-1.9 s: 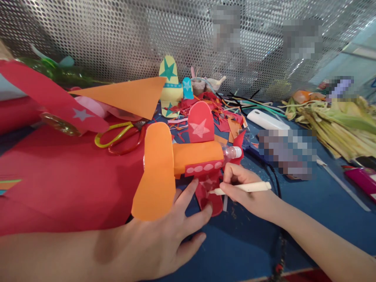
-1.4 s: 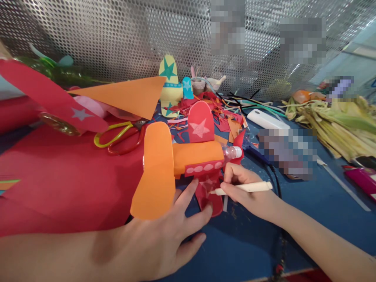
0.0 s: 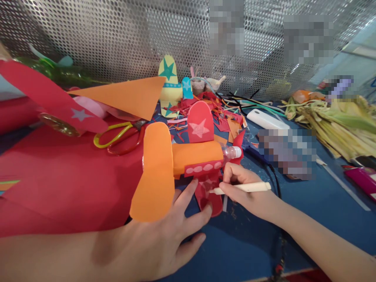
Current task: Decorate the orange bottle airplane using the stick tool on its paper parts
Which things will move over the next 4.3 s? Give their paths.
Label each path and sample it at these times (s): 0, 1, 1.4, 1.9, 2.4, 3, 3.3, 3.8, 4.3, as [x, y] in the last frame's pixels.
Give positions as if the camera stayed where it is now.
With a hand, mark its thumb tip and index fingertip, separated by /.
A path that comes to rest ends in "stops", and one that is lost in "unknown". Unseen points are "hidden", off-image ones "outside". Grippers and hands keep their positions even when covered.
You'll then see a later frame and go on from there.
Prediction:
cream-white marker pen: [241, 188] [245, 178] stops
right hand: [218, 186]/[230, 188] [225, 172]/[240, 179] [226, 172]/[240, 181] [224, 172]/[237, 180] [225, 172]/[240, 180] [225, 171]/[240, 179] [227, 171]/[242, 181] [226, 172]/[240, 181] [225, 172]/[239, 181]

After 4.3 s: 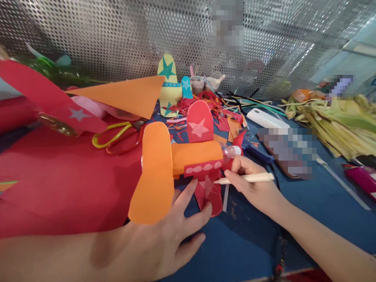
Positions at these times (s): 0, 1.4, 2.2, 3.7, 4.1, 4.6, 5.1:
right hand: [225, 172]/[239, 181] [232, 163]/[236, 182] [222, 171]/[237, 180] [223, 171]/[238, 181] [222, 172]/[237, 181] [222, 173]/[235, 181] [220, 175]/[235, 183]

